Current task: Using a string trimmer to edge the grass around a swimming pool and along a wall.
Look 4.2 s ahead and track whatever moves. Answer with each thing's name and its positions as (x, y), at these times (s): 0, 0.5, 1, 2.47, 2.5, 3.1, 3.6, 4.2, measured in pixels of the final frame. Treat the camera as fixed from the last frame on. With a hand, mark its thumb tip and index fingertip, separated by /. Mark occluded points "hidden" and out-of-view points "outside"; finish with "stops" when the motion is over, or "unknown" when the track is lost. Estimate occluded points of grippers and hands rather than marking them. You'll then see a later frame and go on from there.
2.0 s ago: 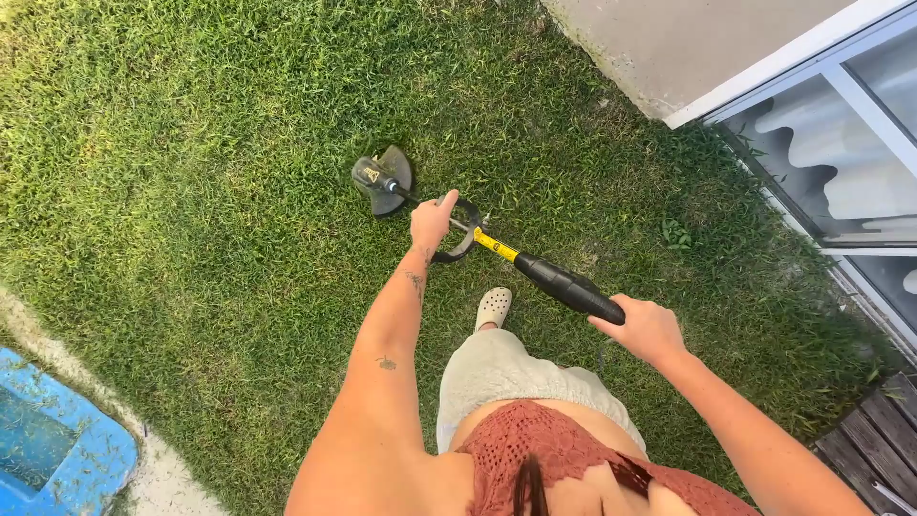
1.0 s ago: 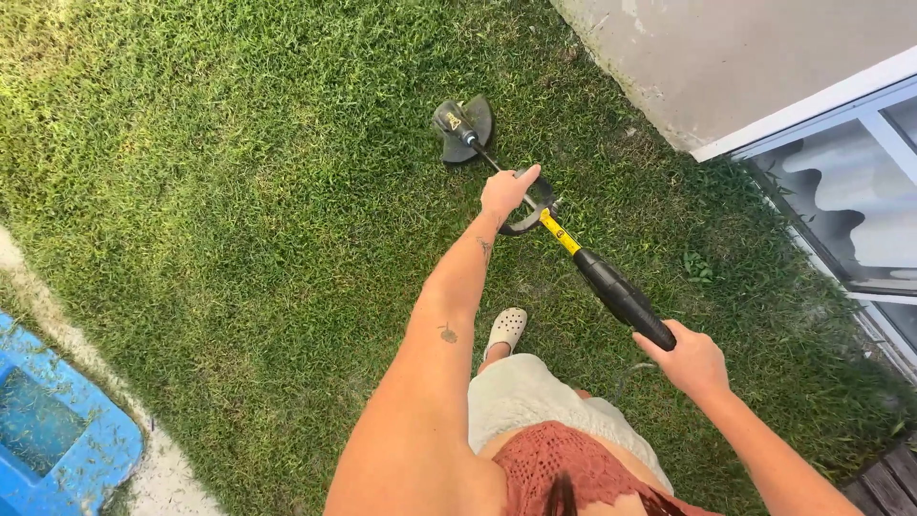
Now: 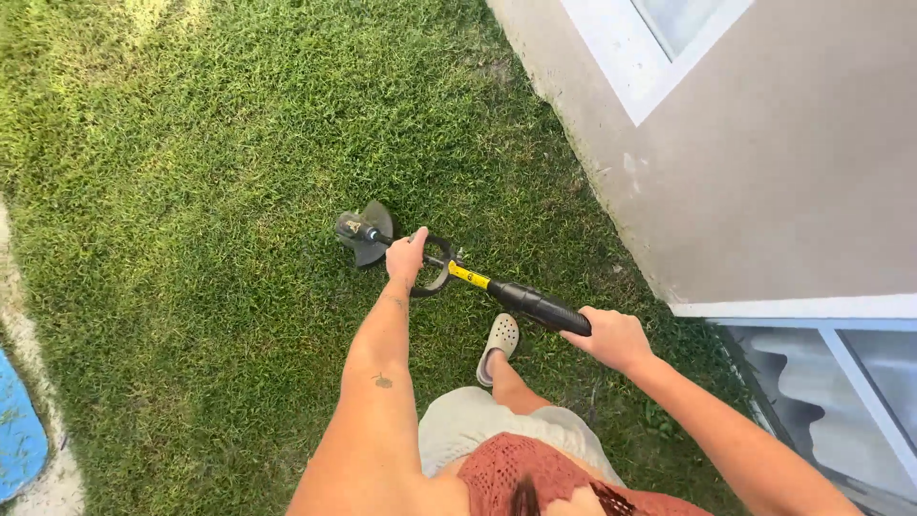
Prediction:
black and yellow string trimmer: (470, 277) (579, 213) (432, 186) (415, 155) (405, 154) (455, 124) (493, 138) (368, 174)
left hand: (429, 231)/(423, 255) (569, 150)/(548, 176) (396, 146)/(392, 174) (390, 109)/(379, 131) (379, 110)/(368, 131) (446, 71)/(430, 91) (488, 77)/(476, 106) (325, 144)/(322, 168)
right hand: (565, 336)/(581, 321) (653, 311)/(677, 313) (516, 231)/(535, 230) (485, 213)/(506, 213) (476, 210)/(497, 210) (498, 203)/(523, 210) (540, 218)/(566, 231) (452, 212)/(469, 204)

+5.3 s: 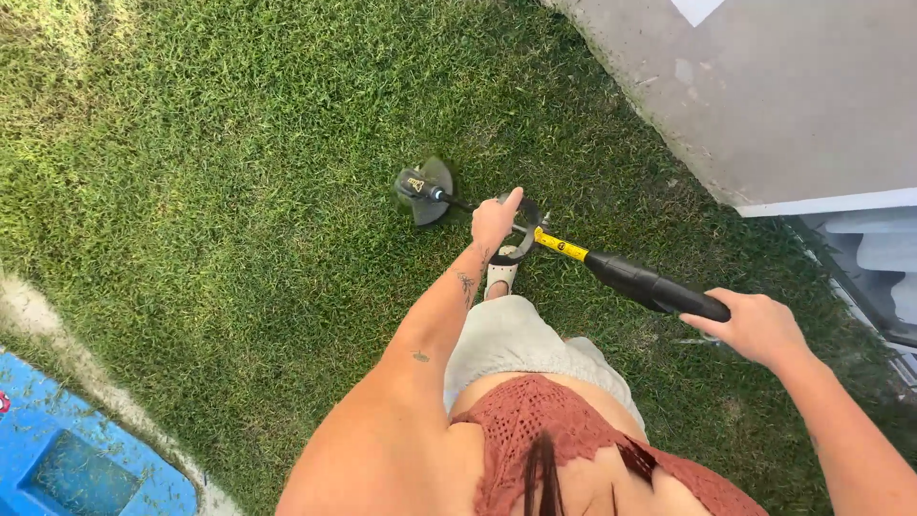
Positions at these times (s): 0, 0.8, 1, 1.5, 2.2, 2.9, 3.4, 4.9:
black and yellow string trimmer: (562, 247) (547, 402) (577, 425) (405, 476) outside outside outside outside
left hand: (520, 190)/(510, 220) (514, 337)/(496, 358) (553, 360)/(539, 376) (357, 428)/(362, 438) outside outside outside outside
right hand: (687, 318)/(700, 308) (642, 504)/(660, 489) outside outside outside outside outside outside

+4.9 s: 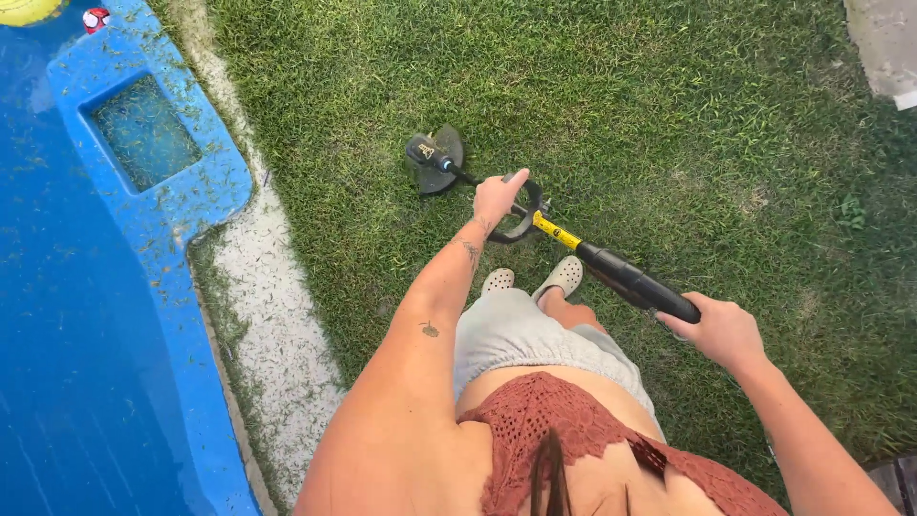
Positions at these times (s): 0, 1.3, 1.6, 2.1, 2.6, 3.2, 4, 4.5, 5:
black and yellow string trimmer: (556, 232) (749, 392) (757, 414) (632, 408) (713, 424) (671, 405) (469, 372) (580, 380) (448, 374)
left hand: (528, 171)/(517, 196) (764, 332)/(706, 311) (762, 349)/(722, 352) (592, 349)/(569, 355) (688, 357)/(658, 360) (647, 344)/(623, 358) (418, 321)/(417, 347) (546, 316)/(536, 338) (394, 332)/(394, 358)
right hand: (662, 317)/(677, 311) outside outside (740, 508)/(750, 483) outside outside/(792, 506) (589, 449)/(603, 417) outside/(725, 508) (575, 430)/(592, 411)

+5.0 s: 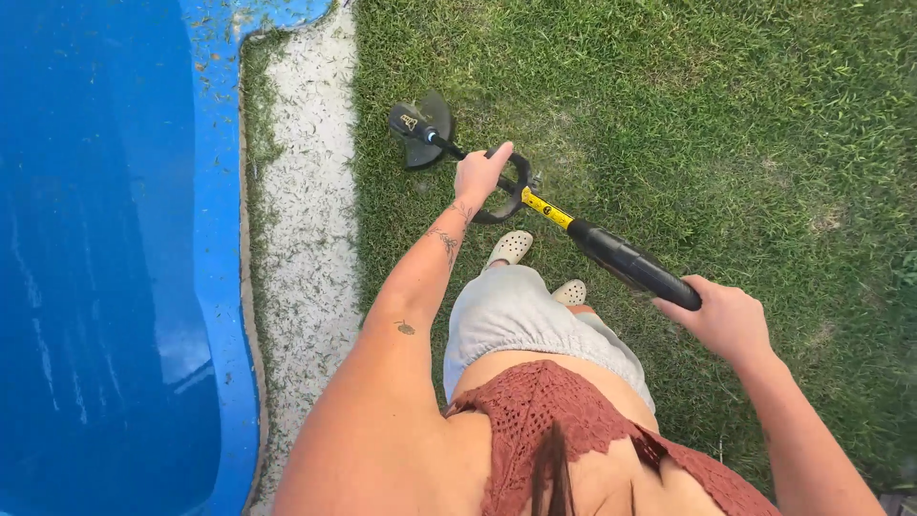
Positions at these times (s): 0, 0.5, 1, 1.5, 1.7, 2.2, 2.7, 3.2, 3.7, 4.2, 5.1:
black and yellow string trimmer: (547, 211) (491, 266) (666, 388) (739, 503) (687, 480) (513, 411) (639, 501) (554, 479) (518, 515) outside outside
left hand: (511, 145)/(498, 175) (430, 225)/(432, 251) (636, 328)/(612, 346) (729, 443)/(703, 457) (667, 427)/(644, 444) (476, 352)/(465, 364) (631, 441)/(604, 449) (517, 430)/(506, 450) (459, 472)/(463, 495) (627, 499)/(608, 504) outside
right hand: (659, 304)/(678, 296) (610, 330)/(622, 302) (770, 499)/(787, 475) outside outside (601, 500)/(617, 481) outside outside outside outside outside

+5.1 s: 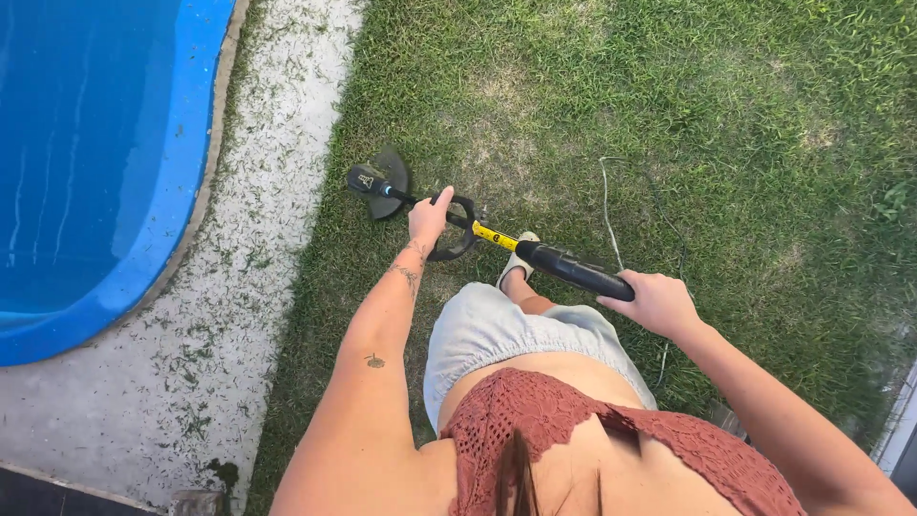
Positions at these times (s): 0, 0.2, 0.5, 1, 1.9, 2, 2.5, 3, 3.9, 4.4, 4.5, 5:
black and yellow string trimmer: (496, 238) (440, 264) (441, 302) (529, 357) (447, 307) (430, 299) (339, 258) (359, 123) outside outside outside outside
left hand: (451, 189)/(445, 217) (390, 222)/(389, 247) (398, 253)/(396, 278) (517, 288)/(495, 309) (419, 246)/(409, 268) (392, 247)/(387, 269) (282, 231)/(294, 257) (311, 96)/(320, 126) outside outside outside outside
right hand: (605, 302)/(619, 282) (547, 319)/(559, 295) (550, 363)/(566, 339) (601, 496)/(628, 492) (538, 404)/(562, 385) (531, 389)/(552, 365) (452, 283)/(461, 257) (467, 153)/(484, 127) outside outside outside outside

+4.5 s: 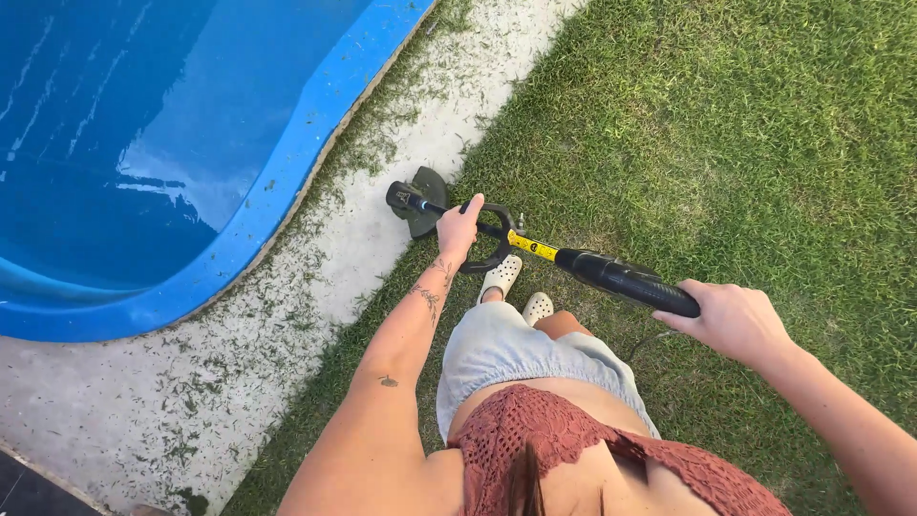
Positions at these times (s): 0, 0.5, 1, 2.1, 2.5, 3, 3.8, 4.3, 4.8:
black and yellow string trimmer: (533, 247) (660, 183) (620, 217) (713, 183) (594, 266) (526, 365) (634, 198) (754, 79) (774, 37)
left hand: (481, 195)/(473, 224) (627, 113)/(607, 145) (564, 168)/(559, 197) (675, 116)/(660, 150) (531, 233)/(533, 260) (462, 333)/(466, 357) (593, 144)/(579, 176) (720, 10)/(701, 45) (681, 14)/(678, 52)
right hand: (658, 317)/(688, 311) (791, 275)/(816, 266) (758, 263)/(765, 242) (855, 254)/(860, 246) (734, 288)/(734, 264) (661, 387)/(668, 357) (766, 257)/(779, 236) (889, 163)/(910, 155) outside

